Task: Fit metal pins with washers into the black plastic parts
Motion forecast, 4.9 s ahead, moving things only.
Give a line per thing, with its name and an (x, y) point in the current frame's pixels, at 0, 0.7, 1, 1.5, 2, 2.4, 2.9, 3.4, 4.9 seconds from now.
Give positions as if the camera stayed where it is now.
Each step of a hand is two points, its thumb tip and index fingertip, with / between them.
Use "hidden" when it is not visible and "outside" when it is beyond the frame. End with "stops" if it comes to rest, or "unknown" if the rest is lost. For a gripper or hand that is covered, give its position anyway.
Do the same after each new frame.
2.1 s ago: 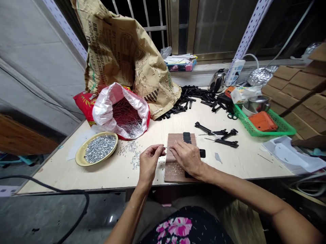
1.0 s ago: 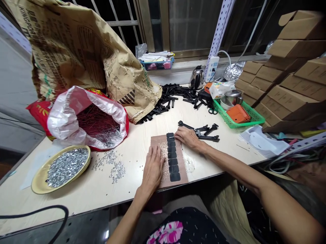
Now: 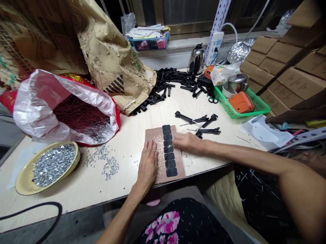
black plastic part with metal pin: (188, 138) (206, 134) hidden hidden hidden hidden hidden hidden hidden
small pile of black parts with pins: (200, 123) (200, 123) (200, 123) (200, 123) (203, 121) (230, 128) (226, 141) (232, 140) (232, 140)
bunch of black plastic parts: hidden hidden hidden hidden hidden hidden hidden (150, 103) (156, 127)
left hand: (158, 153)/(157, 142) (155, 155)/(156, 144) (153, 155)/(155, 144) (153, 156)/(154, 144) (155, 141)/(154, 129) (166, 134)/(165, 125) (164, 128)/(164, 121) (142, 123)/(139, 113) (146, 132)/(151, 114)
right hand: (176, 146)/(177, 149) (187, 139)/(186, 141) (175, 112)/(177, 113) (153, 105)/(150, 96) (170, 119)/(166, 107) (191, 128)/(187, 119) (187, 117)/(184, 114) (153, 107)/(152, 108) (152, 112)/(156, 121)

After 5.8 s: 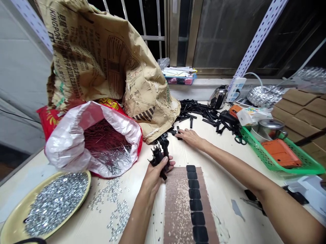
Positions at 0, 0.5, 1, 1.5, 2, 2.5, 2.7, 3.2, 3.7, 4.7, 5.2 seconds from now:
bunch of black plastic parts: (160, 156) (167, 155) (127, 202) (82, 234) outside (87, 241) outside (94, 233) outside (106, 228) (101, 232)
thin metal pin: hidden hidden hidden hidden (123, 168) (95, 206) (82, 227) (85, 216) hidden hidden hidden
left hand: (170, 157)/(169, 156) (173, 160)/(173, 157) (143, 215)/(141, 195) (101, 237)/(105, 218) outside/(96, 225) outside/(109, 218) outside/(110, 228) (111, 237)/(117, 222) outside/(101, 226) (116, 239)/(117, 218) (108, 243)/(108, 232)
right hand: (182, 136)/(176, 136) (174, 152)/(174, 150) (132, 212)/(136, 204) (118, 165)/(120, 163) (125, 169)/(125, 167) (92, 204)/(106, 176) (88, 216)/(97, 174) (96, 219)/(84, 208) (119, 168)/(123, 166) (73, 233)/(74, 211) (118, 166)/(122, 166)

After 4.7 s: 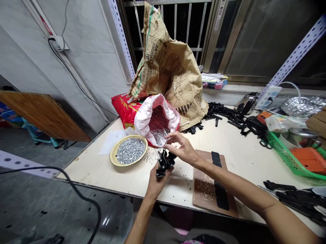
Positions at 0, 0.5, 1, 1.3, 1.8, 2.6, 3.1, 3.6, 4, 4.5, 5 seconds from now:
bunch of black plastic parts: (165, 163) (163, 164) (154, 158) (162, 159) (158, 156) (158, 156) (169, 154) (169, 154) (154, 155) (151, 156) (149, 159)
thin metal pin: hidden hidden (165, 126) (168, 140) (166, 142) hidden hidden hidden hidden hidden hidden
thin metal pin: hidden hidden hidden hidden hidden (170, 133) (174, 142) (167, 142) hidden hidden hidden
left hand: (172, 168)/(169, 161) (167, 169)/(165, 166) (163, 162)/(164, 166) (170, 162)/(169, 162) (167, 161)/(165, 162) (168, 160)/(166, 166) (178, 160)/(173, 163) (178, 160)/(174, 161) (164, 157)/(162, 158) (161, 154)/(159, 155) (159, 158)/(156, 158)
right hand: (166, 147)/(166, 139) (163, 137)/(165, 139) (166, 132)/(164, 121) (169, 140)/(168, 128) (166, 137)/(165, 137) (175, 140)/(172, 136) (175, 139)/(175, 140) (170, 142)/(166, 140) (163, 134)/(163, 137) (156, 136)/(160, 136) (161, 135)/(161, 136)

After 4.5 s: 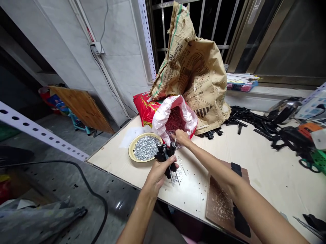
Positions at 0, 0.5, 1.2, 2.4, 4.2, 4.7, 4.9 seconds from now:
bunch of black plastic parts: (166, 157) (164, 160) (176, 154) (194, 145) (211, 142) (197, 149) (198, 147)
left hand: (177, 157)/(174, 156) (175, 160)/(171, 160) (189, 162)/(183, 161) (202, 145)/(197, 146) unknown
right hand: (171, 136)/(175, 136) (177, 136)/(176, 137) (185, 146)/(186, 146) unknown

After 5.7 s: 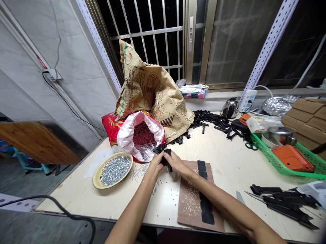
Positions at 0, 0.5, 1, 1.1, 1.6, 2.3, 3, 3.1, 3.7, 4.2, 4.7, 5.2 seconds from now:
bunch of black plastic parts: (164, 155) (175, 153) (179, 159) stops
black plastic part with metal pin: hidden hidden (151, 156) (147, 161) (135, 170) (186, 200) (190, 193) (191, 192) (191, 190) (194, 193) (199, 194) (226, 167)
left hand: (168, 146)/(166, 150) (172, 157)/(169, 147) (159, 151)/(161, 157) (154, 152)/(155, 161) (147, 155)/(149, 163) (153, 195)/(157, 187) (165, 180)/(165, 182) (165, 179)/(165, 181) (167, 181)/(168, 181) (169, 181)/(169, 181) (175, 182)/(174, 182) (199, 198)/(196, 180)
right hand: (165, 153)/(163, 152) (173, 149)/(174, 144) (170, 160)/(177, 140) (175, 160)/(180, 143) (180, 162)/(181, 152) (183, 163)/(179, 163) (181, 181)/(176, 178) (180, 182)/(175, 179) (175, 183)/(173, 182) (177, 185)/(174, 183) (181, 185)/(177, 183) (209, 163)/(208, 164)

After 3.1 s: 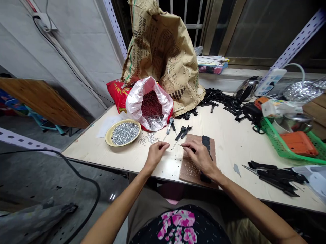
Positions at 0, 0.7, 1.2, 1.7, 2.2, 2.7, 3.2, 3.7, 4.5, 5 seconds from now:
black plastic part with metal pin: (199, 153) (199, 151) (202, 154) (206, 156) (231, 141) (232, 157) (237, 138) (233, 151) (250, 153) (250, 153)
left hand: (170, 145)/(170, 147) (174, 144)/(174, 146) (175, 145)/(175, 146) (180, 146)/(179, 148) (200, 163)/(199, 149) (198, 163)/(201, 149) (198, 162)/(200, 149) (197, 162)/(198, 151) (168, 166)/(172, 159) (149, 156)/(151, 153)
right hand: (185, 147)/(181, 145) (181, 148)/(179, 147) (182, 149)/(179, 148) (186, 150)/(182, 149) (213, 137)/(212, 138) (213, 148)/(212, 150) (215, 147)/(213, 151) (212, 152)/(210, 154) (178, 141)/(177, 144) (172, 133)/(169, 133)

